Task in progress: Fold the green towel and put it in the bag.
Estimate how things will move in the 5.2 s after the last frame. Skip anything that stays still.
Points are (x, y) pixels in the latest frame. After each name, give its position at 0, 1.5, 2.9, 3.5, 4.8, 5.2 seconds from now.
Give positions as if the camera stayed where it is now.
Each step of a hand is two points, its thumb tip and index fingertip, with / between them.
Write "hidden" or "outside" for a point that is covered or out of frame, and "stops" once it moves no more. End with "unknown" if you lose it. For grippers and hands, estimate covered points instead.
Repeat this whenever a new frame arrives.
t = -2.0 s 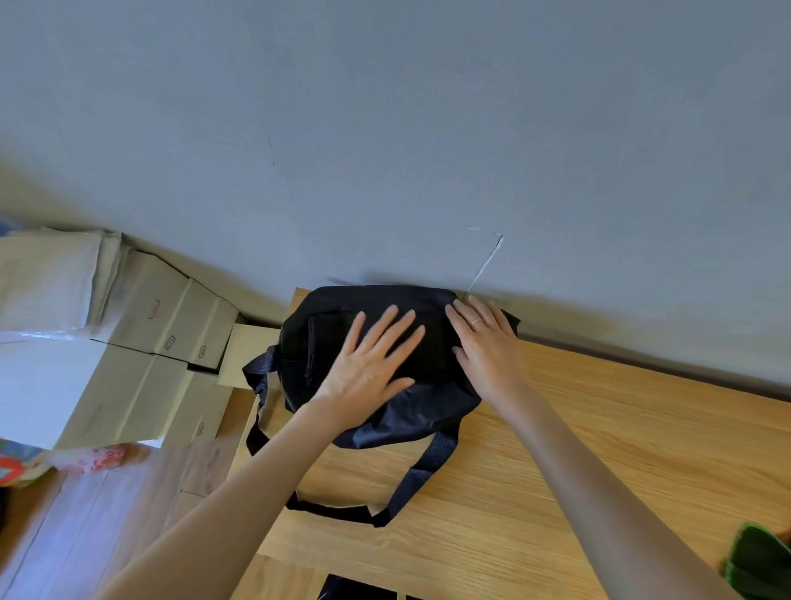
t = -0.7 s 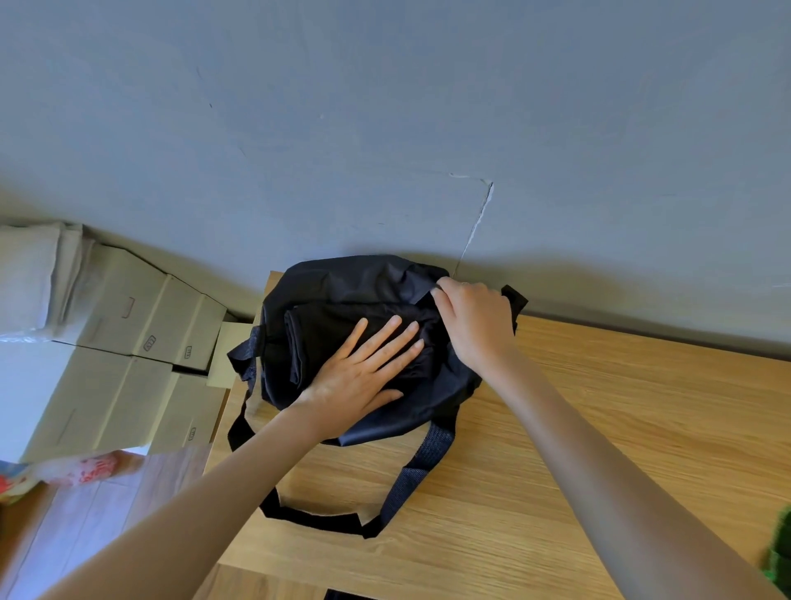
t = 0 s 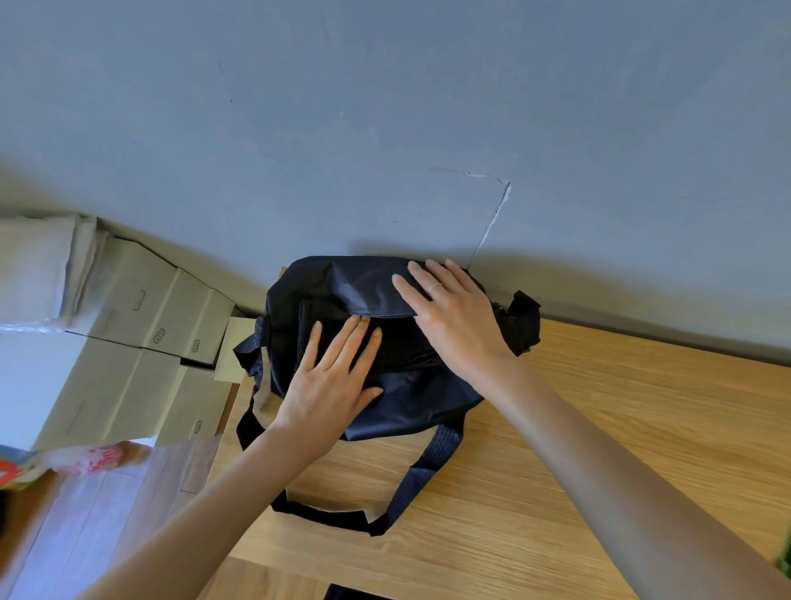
black shoulder bag: (383, 346) (388, 335) (382, 346) (376, 349) (374, 352) (402, 355)
folded black cloth: (365, 340) (354, 335) (349, 345) hidden hidden hidden
left hand: (372, 388)/(368, 333) (285, 370)/(277, 332) (311, 385)/(320, 388) (347, 387)/(358, 358) (420, 381)/(444, 313) (607, 429)/(638, 374)
right hand: (428, 318)/(406, 277) (373, 387)/(348, 336) (373, 378)/(338, 331) (414, 395)/(395, 369) (481, 403)/(469, 353) (655, 469)/(655, 415)

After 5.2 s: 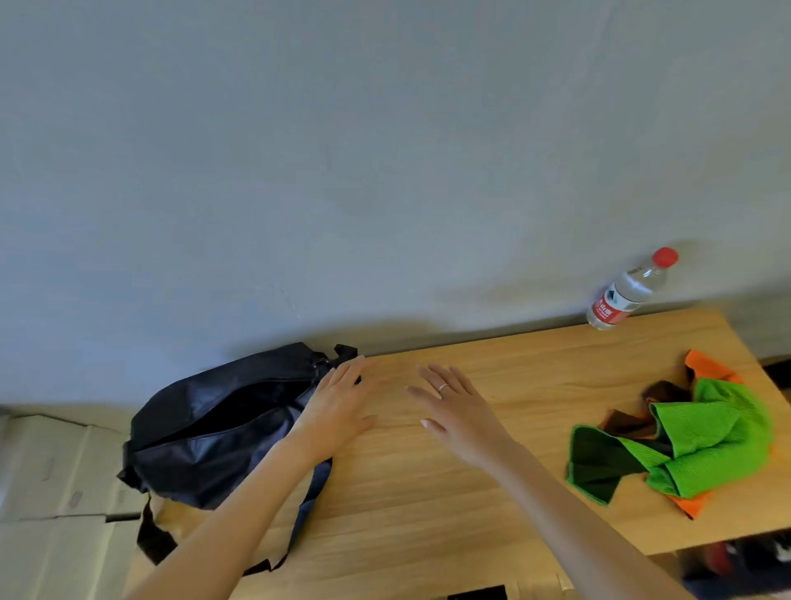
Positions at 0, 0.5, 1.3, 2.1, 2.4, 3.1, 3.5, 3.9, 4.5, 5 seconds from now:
green mesh towel: (692, 443) (692, 443) (680, 436) (657, 414) (557, 390) (521, 350) (489, 310) (500, 276) (532, 114) (552, 79)
left hand: (377, 412)/(385, 371) (590, 443)/(595, 408) (631, 415)/(638, 392) (583, 312)/(592, 305) (544, 280)/(559, 277) (512, 187)/(530, 162) (427, 181)/(453, 157) (416, 120)/(423, 113) outside unknown
right hand: (425, 427)/(410, 392) (638, 441)/(631, 408) (642, 428)/(643, 404) (582, 350)/(568, 332) (588, 290)/(592, 257) (585, 240)/(573, 227) (650, 207)/(670, 196) (736, 97)/(771, 76) outside unknown

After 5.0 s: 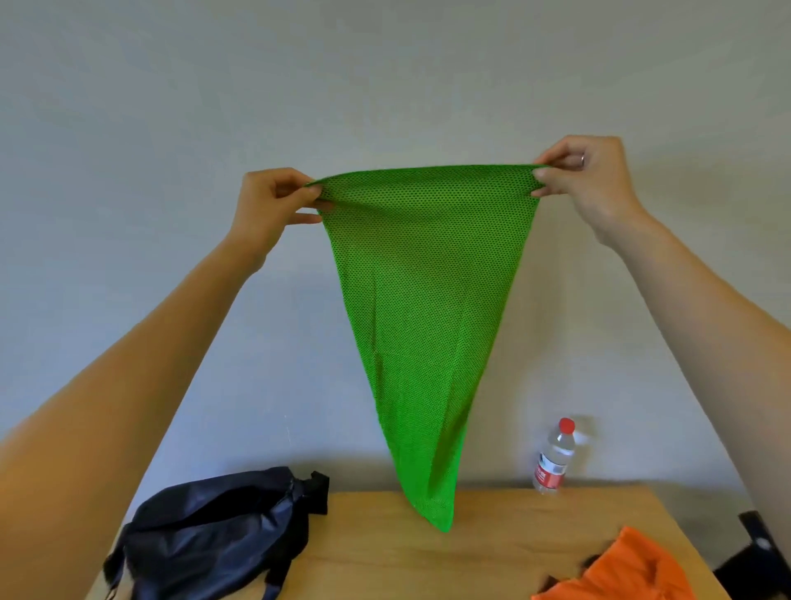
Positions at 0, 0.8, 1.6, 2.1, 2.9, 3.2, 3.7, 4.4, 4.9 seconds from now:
green mesh towel: (426, 309) (434, 398) outside outside (410, 580) (413, 586) (418, 596) outside (419, 595)
left hand: (316, 192)/(323, 197) (321, 303)/(325, 315) outside (340, 593)/outside (343, 533)/(343, 534) (357, 530)/(353, 527) (363, 530)/(361, 521) (367, 537)/(365, 528) (367, 531)/(369, 518)
right hand: (535, 177)/(536, 169) (557, 296)/(559, 291) (543, 550)/(541, 549) (497, 551)/(492, 549) (440, 497)/(435, 494) (441, 509)/(436, 507) (452, 523)/(448, 522) (458, 524)/(454, 519) (448, 503)/(447, 501)

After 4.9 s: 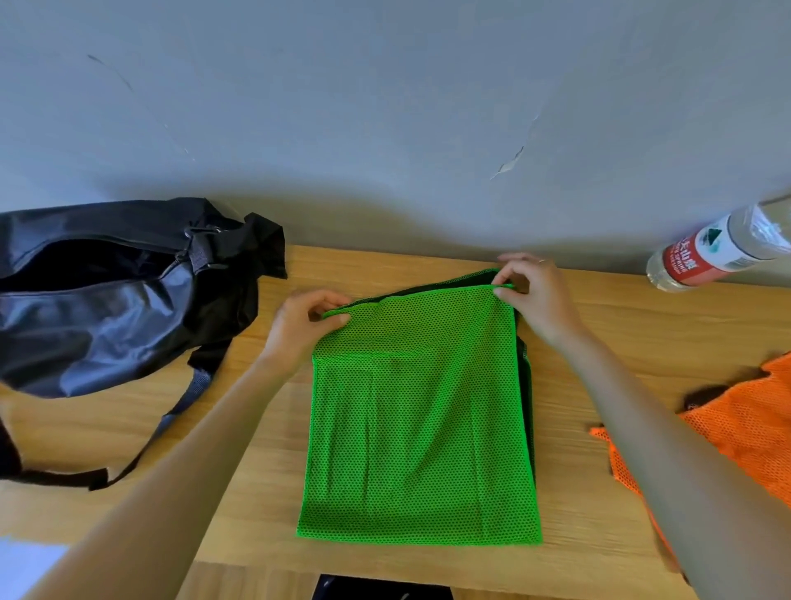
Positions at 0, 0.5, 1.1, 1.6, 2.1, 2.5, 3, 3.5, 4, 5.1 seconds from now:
green mesh towel: (420, 414) (423, 408) (424, 409) (422, 406) (422, 393) (438, 338) (488, 190) (538, 176) (590, 304) (405, 514)
left hand: (348, 318)/(351, 302) (348, 314)/(350, 303) (344, 313)/(344, 299) (341, 309)/(337, 302) (318, 286)/(322, 277) (282, 240)/(288, 216) (173, 63)/outside unknown
right hand: (492, 292)/(492, 289) (482, 285)/(484, 283) (488, 294)/(492, 284) (496, 283)/(499, 277) (529, 271)/(537, 268) (627, 215)/(636, 192) outside outside unknown

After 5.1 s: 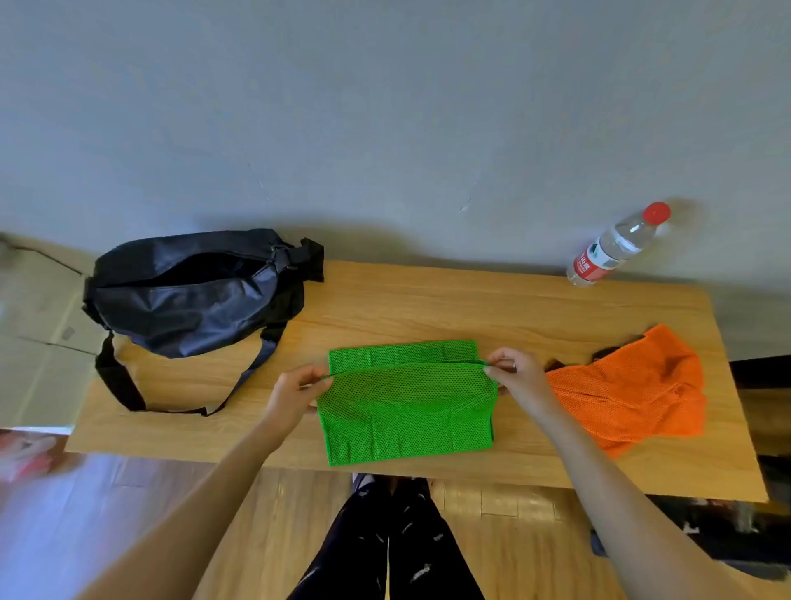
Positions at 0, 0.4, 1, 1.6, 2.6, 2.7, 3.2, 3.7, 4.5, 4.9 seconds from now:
green mesh towel: (408, 403) (405, 393) (408, 381) (432, 334) (432, 320) (433, 316) (436, 310) (439, 312) (432, 337) (431, 338)
left hand: (328, 379)/(334, 385) (335, 354)/(334, 354) (384, 411)/(388, 350) (398, 355)/(406, 314) (363, 330)/(369, 323) (367, 312)/(374, 306) (381, 282)/(381, 283) (408, 328)/(421, 307) (397, 339)/(426, 330) (395, 369)/(407, 370)
right hand: (483, 369)/(482, 368) (470, 348)/(470, 346) (437, 399)/(436, 345) (452, 358)/(461, 317) (488, 354)/(485, 349) (492, 336)/(491, 332) (493, 305)/(496, 307) (470, 332)/(466, 311) (457, 378)/(446, 359) (439, 407)/(432, 384)

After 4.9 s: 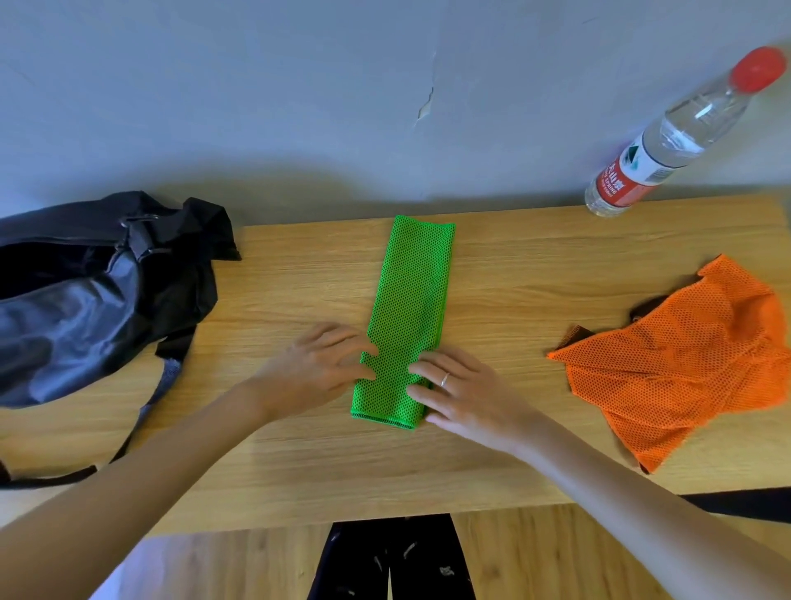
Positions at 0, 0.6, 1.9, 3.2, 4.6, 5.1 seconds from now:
green mesh towel: (404, 322) (412, 295) (414, 280) (397, 298) outside outside
left hand: (357, 375)/(373, 372) (359, 374)/(378, 332) (403, 283)/(395, 247) (358, 301)/(336, 284) outside outside
right hand: (426, 418)/(412, 388) (427, 340)/(425, 339) (418, 265)/(433, 219) (427, 292)/(444, 252) outside outside

